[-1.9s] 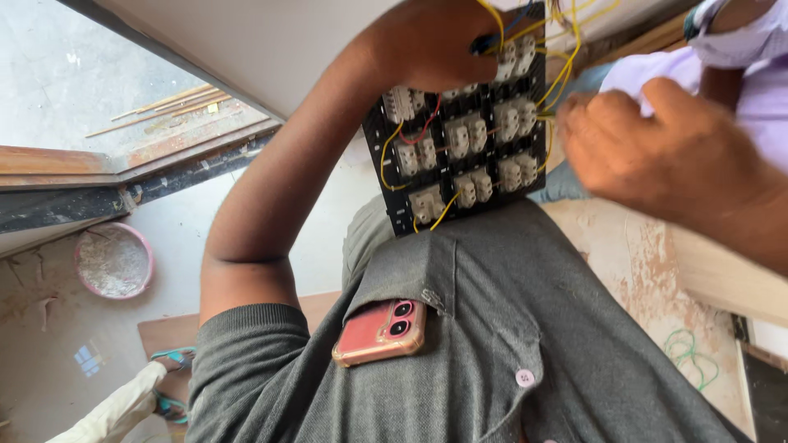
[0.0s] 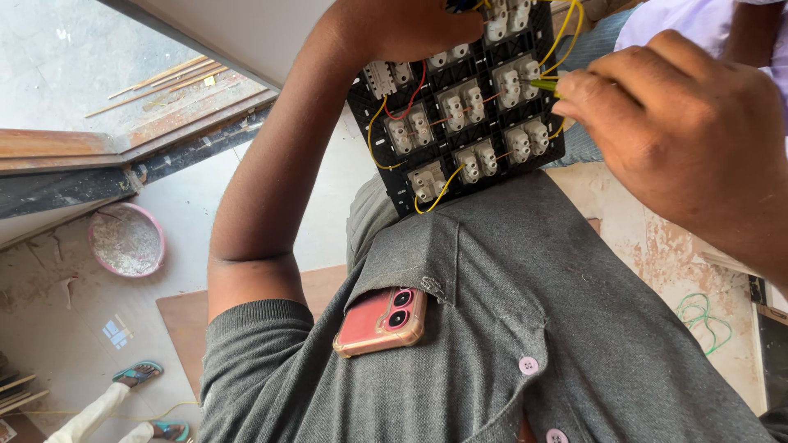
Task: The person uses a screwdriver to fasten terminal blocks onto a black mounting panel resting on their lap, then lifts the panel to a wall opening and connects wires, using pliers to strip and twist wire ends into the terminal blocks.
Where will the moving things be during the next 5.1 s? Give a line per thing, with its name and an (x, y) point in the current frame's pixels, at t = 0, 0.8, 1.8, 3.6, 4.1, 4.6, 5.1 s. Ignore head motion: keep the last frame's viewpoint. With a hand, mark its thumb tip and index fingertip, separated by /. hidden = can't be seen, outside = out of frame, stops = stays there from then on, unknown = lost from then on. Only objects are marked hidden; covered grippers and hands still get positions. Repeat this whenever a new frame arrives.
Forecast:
yellow screwdriver: (549, 84) (548, 88) (551, 83) hidden hidden (578, 31) (551, 30)
blue wire: hidden hidden hidden hidden outside (537, 24) (515, 18)
right hand: (567, 108)/(577, 88) (567, 118)/(596, 90) (579, 111)/(603, 81) unknown

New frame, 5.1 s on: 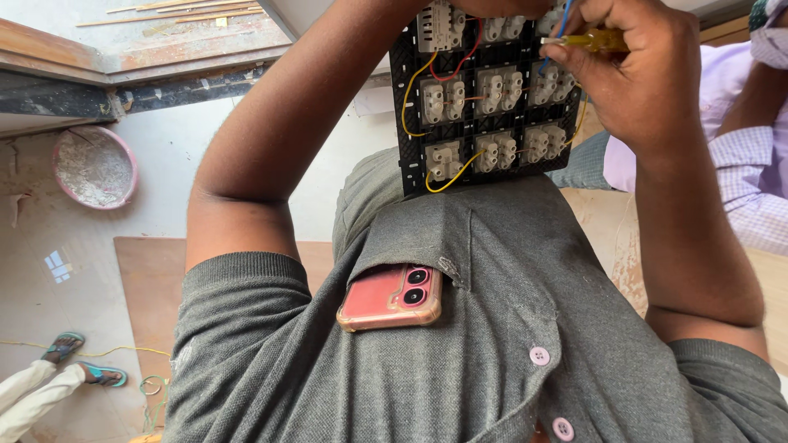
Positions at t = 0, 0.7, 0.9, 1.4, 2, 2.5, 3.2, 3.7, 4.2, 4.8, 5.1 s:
black switch panel with white terminal blocks: (492, 89) (491, 84) (490, 88) (489, 89) (489, 89) (487, 87) (477, 92) (472, 91) (466, 97) stops
yellow screwdriver: (596, 41) (570, 51) (560, 62) (684, 74) (647, 79) (612, 76) (589, 78) (585, 71) (538, 81) (540, 84) (542, 87)
blue wire: (563, 21) (545, 24) (543, 27) (536, 41) (530, 43) (528, 34) (519, 18) (514, 11) outside outside outside
left hand: (608, 91)/(601, 78) (612, 92)/(609, 82) (605, 94)/(602, 84) (594, 79)/(595, 70) (590, 75)/(596, 63) (577, 59)/(579, 47) (523, 57)/(529, 21) (503, 55)/(509, 39) (488, 60)/(535, 11) (490, 57)/(497, 44) (487, 59)/(488, 48)
right hand: (556, 50)/(584, 49) (540, 65)/(557, 52) (536, 71)/(553, 58) (682, 94)/(694, 73) (660, 115)/(665, 90) (641, 108)/(651, 80) (591, 109)/(635, 71) (576, 98)/(611, 55) (536, 113)/(585, 85) (528, 111)/(579, 75) (533, 117)/(575, 82)

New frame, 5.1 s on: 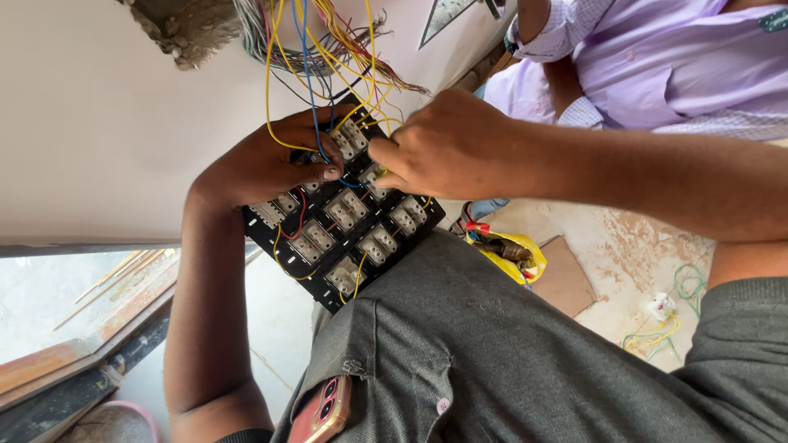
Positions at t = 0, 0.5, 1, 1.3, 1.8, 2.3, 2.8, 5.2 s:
black switch panel with white terminal blocks: (345, 207) (348, 210) (346, 208) (347, 210) (345, 210) (348, 211) (351, 206) (298, 194)
yellow screwdriver: (382, 174) (385, 176) (387, 169) (383, 175) hidden hidden hidden (438, 149)
blue wire: (315, 118) (315, 115) (318, 111) (316, 114) (315, 119) (321, 121) (314, 118) (299, 142)
left hand: (337, 176)/(335, 168) (336, 178)/(338, 169) (339, 176)/(338, 169) (340, 178)/(339, 173) (338, 178)/(339, 170) (341, 178)/(341, 170) (336, 173)/(338, 166) (321, 147)/(322, 137)
right hand: (392, 194)/(400, 158) (393, 187)/(395, 158) (391, 187)/(398, 149) (393, 193)/(420, 159) (407, 160)/(417, 160) (407, 162)/(412, 159) (406, 177)/(410, 167) (447, 160)/(445, 148)

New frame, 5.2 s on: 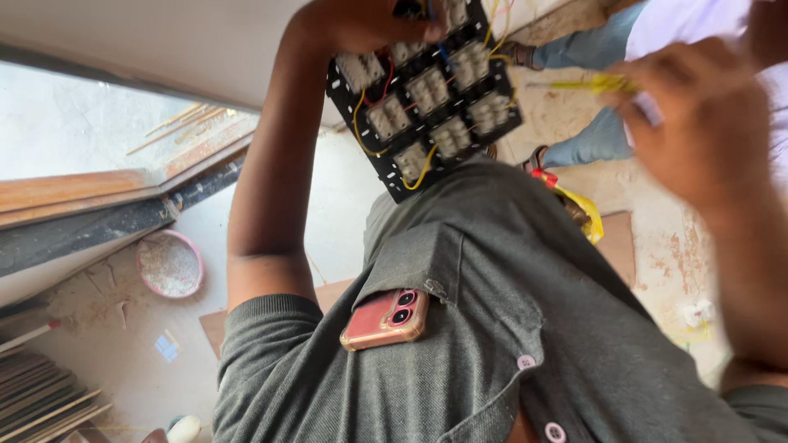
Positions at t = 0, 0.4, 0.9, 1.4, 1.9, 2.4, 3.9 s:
black switch panel with white terminal blocks: (425, 91) (413, 51) (436, 18) stops
yellow screwdriver: (598, 84) (521, 312) (626, 284) hidden hidden hidden hidden
left hand: (459, 39)/(460, 25) (429, 16)/outside outside outside outside outside outside
right hand: (603, 101)/(610, 85) (524, 309)/(521, 303) (661, 305)/(628, 289) outside outside outside outside

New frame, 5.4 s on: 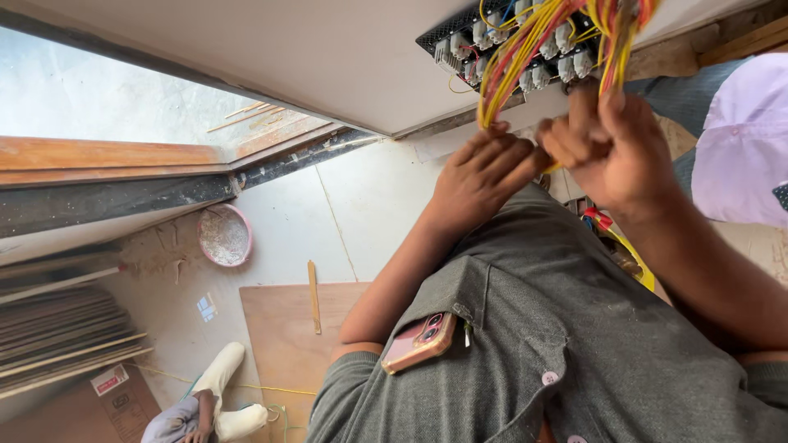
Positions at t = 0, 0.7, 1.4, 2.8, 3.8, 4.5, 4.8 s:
bundle of yellow and red wires: (523, 52) (582, 103) (490, 46) (547, 63) (492, 39) (470, 38) (473, 35)
left hand: (513, 178)/(527, 159) outside (480, 69)/(489, 105) (539, 122)/(559, 99) (541, 117)/(540, 113) (533, 100)/(544, 84) (552, 97)/(550, 87)
right hand: (602, 113)/(594, 156) (483, 167)/(513, 178) (541, 153)/(538, 153) (547, 56)/(531, 79) (523, 104)/(530, 94) (509, 314)/(516, 310) (520, 327)/(524, 326)

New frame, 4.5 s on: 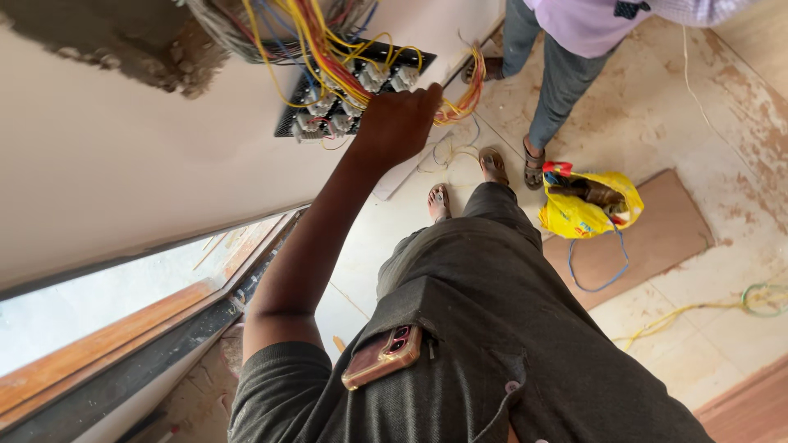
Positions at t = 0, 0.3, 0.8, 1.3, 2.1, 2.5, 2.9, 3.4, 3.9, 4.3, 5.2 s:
bundle of yellow and red wires: (355, 89) (353, 87) (366, 80) (379, 78) (384, 71) (389, 80) (386, 68) (373, 72) (382, 77) (386, 74) (394, 67)
blue-handled pliers: hidden hidden (586, 158) (503, 101) (487, 93) (491, 129) (536, 74) (512, 107) (504, 102) (527, 85) (534, 37)
left hand: (436, 108)/(437, 91) (447, 100)/(441, 92) (458, 71)/(452, 62) (460, 53)/(456, 44) (469, 54)/(463, 44) (475, 90)/(472, 76) (475, 73)/(470, 69) (469, 51)/(459, 60) (482, 85)/(481, 71) (475, 67)/(475, 57) (490, 64)/(483, 58)
right hand: (531, 297)/(537, 289) (549, 303)/(554, 299) (567, 158)/(561, 140) (496, 116)/(471, 110) (480, 102)/(465, 116) (465, 128)/(463, 157) (522, 81)/(506, 121) (509, 125)/(509, 139) (498, 119)/(493, 139) (513, 104)/(499, 115) (513, 47)/(518, 40)

